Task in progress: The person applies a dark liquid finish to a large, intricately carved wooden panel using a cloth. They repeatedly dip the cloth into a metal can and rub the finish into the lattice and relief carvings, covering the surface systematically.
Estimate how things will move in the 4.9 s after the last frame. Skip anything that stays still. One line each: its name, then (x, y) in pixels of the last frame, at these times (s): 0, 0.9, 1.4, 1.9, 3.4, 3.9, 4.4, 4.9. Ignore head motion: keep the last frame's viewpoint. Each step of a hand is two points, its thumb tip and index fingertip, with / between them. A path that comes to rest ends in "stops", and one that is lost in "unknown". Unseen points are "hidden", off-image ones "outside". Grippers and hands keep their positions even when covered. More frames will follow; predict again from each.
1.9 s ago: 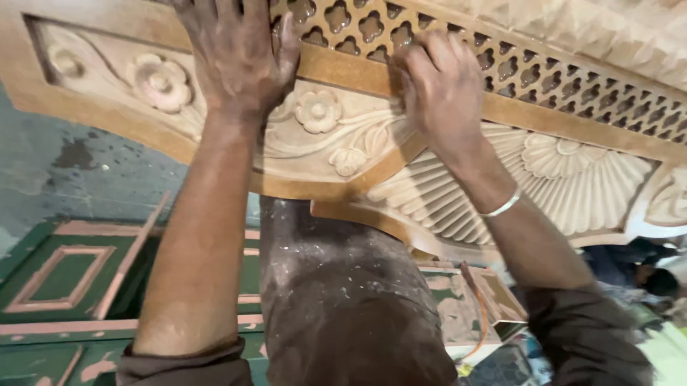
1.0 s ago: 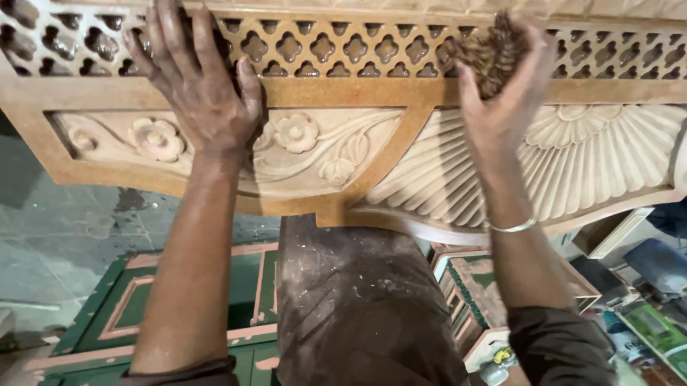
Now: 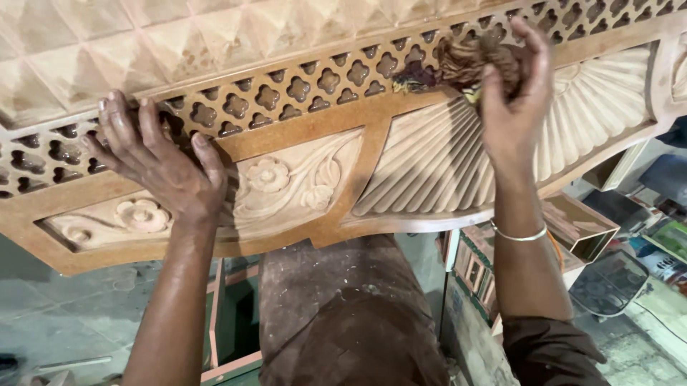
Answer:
brown striped cloth rag: (472, 61) (434, 74) (441, 70) (414, 67) (412, 62) (449, 57) (415, 74) (416, 53)
left hand: (193, 130)/(147, 101) (267, 146)/(250, 117) (349, 104)/(340, 67) (358, 111)/(361, 80) (369, 110)/(338, 74) (370, 110)/(338, 72) (365, 111)/(335, 73) (367, 108)/(333, 69)
right hand: (487, 61)/(496, 28) (427, 56)/(432, 55) (433, 67)/(425, 57) (422, 59)/(406, 50) (403, 68)/(404, 75) (439, 75)/(447, 60) (408, 66)/(412, 63) (419, 77)/(408, 75)

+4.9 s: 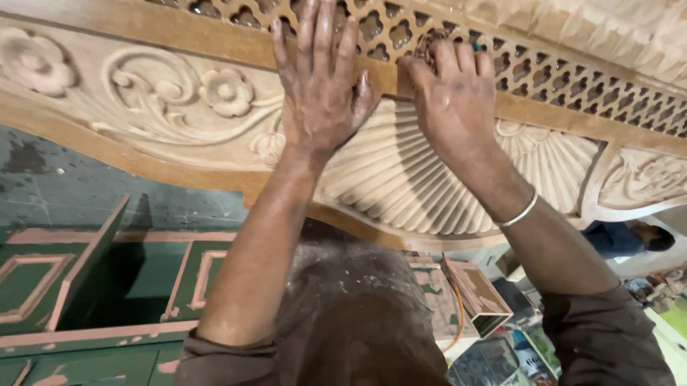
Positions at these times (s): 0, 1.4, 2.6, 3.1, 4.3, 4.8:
brown striped cloth rag: (432, 49) (420, 55) (479, 46) (449, 63) outside outside
left hand: (364, 81)/(351, 18) (363, 66)/(353, 12) (366, 70)/(364, 17) (369, 79)/(369, 26) unknown
right hand: (425, 74)/(415, 68) (411, 64)/(422, 45) (474, 62)/(478, 48) (435, 61)/(445, 52) outside outside

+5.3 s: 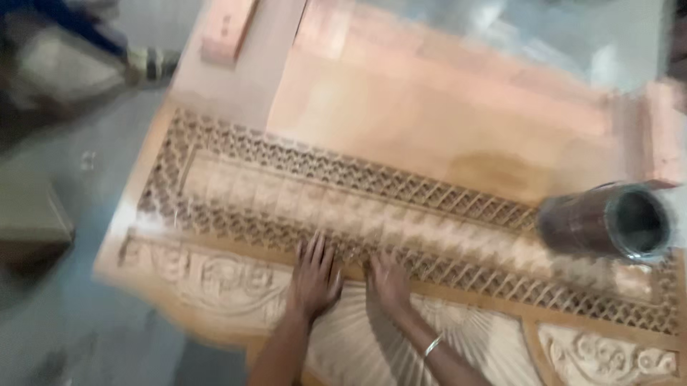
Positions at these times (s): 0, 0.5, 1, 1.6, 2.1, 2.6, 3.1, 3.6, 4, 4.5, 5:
brown striped cloth rag: (372, 264) (421, 261) (441, 275) (426, 264) (401, 267) (392, 265) (409, 266) (410, 258) (434, 259) (419, 260) (431, 253)
left hand: (351, 269)/(339, 236) (347, 267)/(339, 236) (346, 265)/(341, 235) (347, 266)/(340, 237) (341, 266)/(336, 237) (337, 266)/(332, 238) (337, 267)/(332, 237) (343, 266)/(338, 238) stops
right hand: (382, 223)/(384, 216) (420, 261)/(417, 244) (446, 285)/(443, 265) (423, 265)/(421, 245) (392, 267)/(394, 261) (394, 263)/(390, 258) (413, 266)/(404, 262) (413, 270)/(413, 258) (443, 269)/(430, 257) (426, 259)/(418, 255) (382, 249)/(386, 241)

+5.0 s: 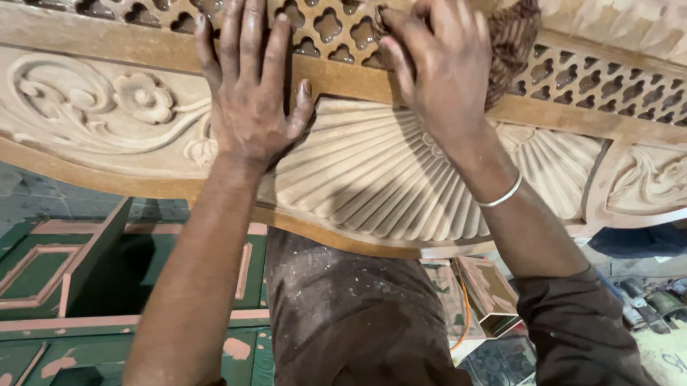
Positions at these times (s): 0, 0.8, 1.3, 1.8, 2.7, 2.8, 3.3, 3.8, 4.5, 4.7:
brown striped cloth rag: (502, 45) (431, 28) (453, 36) outside (485, 29) (419, 22) outside outside outside outside
left hand: (306, 80)/(284, 13) (304, 74)/(279, 6) (308, 71)/(286, 2) (314, 71)/(301, 10) (317, 84)/(310, 22) (315, 88)/(307, 23) (303, 89)/(291, 21) (254, 134)/(263, 95) outside outside
right hand: (387, 39)/(396, 19) outside (470, 24)/(465, 10) (397, 19)/outside (460, 64)/(505, 16) (435, 51)/outside outside outside outside outside

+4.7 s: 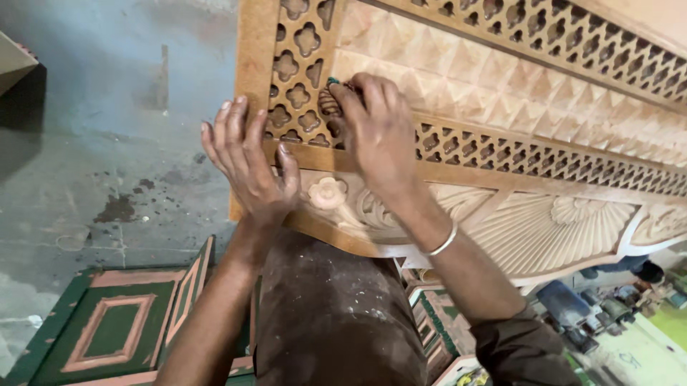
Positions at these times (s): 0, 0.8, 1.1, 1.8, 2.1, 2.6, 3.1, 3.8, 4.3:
brown striped cloth rag: (334, 105) (362, 30) (341, 91) (401, 25) (361, 14) (419, 51) (570, 89) outside outside
left hand: (281, 149)/(260, 113) (280, 151)/(259, 116) (281, 153)/(262, 115) (284, 145)/(267, 112) (285, 148)/(268, 115) (301, 150)/(286, 118) (439, 165)/(449, 135) (608, 187)/(634, 162) (602, 185)/(622, 161)
right hand: (361, 127)/(357, 97) (348, 26)/(350, 14) (339, 85)/(338, 79) (400, 22)/(413, 17) (362, 10)/(376, 6) (426, 53)/(446, 45) (565, 92)/(574, 83) outside outside

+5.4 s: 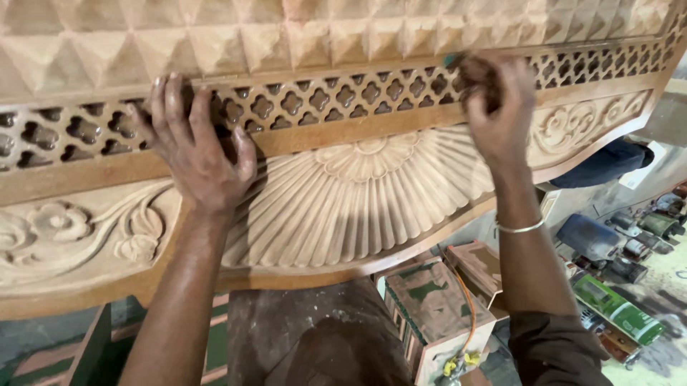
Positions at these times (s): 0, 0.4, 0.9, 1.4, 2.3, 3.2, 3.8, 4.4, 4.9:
brown striped cloth rag: (479, 79) (390, 112) (365, 129) (366, 124) (453, 105) (427, 106) (420, 101) (423, 96) (483, 85)
left hand: (234, 127)/(205, 92) (236, 129)/(204, 94) (232, 129)/(200, 96) (235, 131)/(200, 93) (228, 138)/(196, 103) (350, 122)/(311, 87) (347, 118)/(313, 82) (343, 119)/(307, 85) (342, 112)/(297, 81)
right hand: (467, 92)/(464, 65) (383, 118)/(391, 102) (367, 118)/(369, 109) (368, 104)/(369, 103) (450, 121)/(444, 99) (419, 107)/(427, 95) (426, 98)/(418, 84) (426, 99)/(418, 88) (488, 72)/(477, 61)

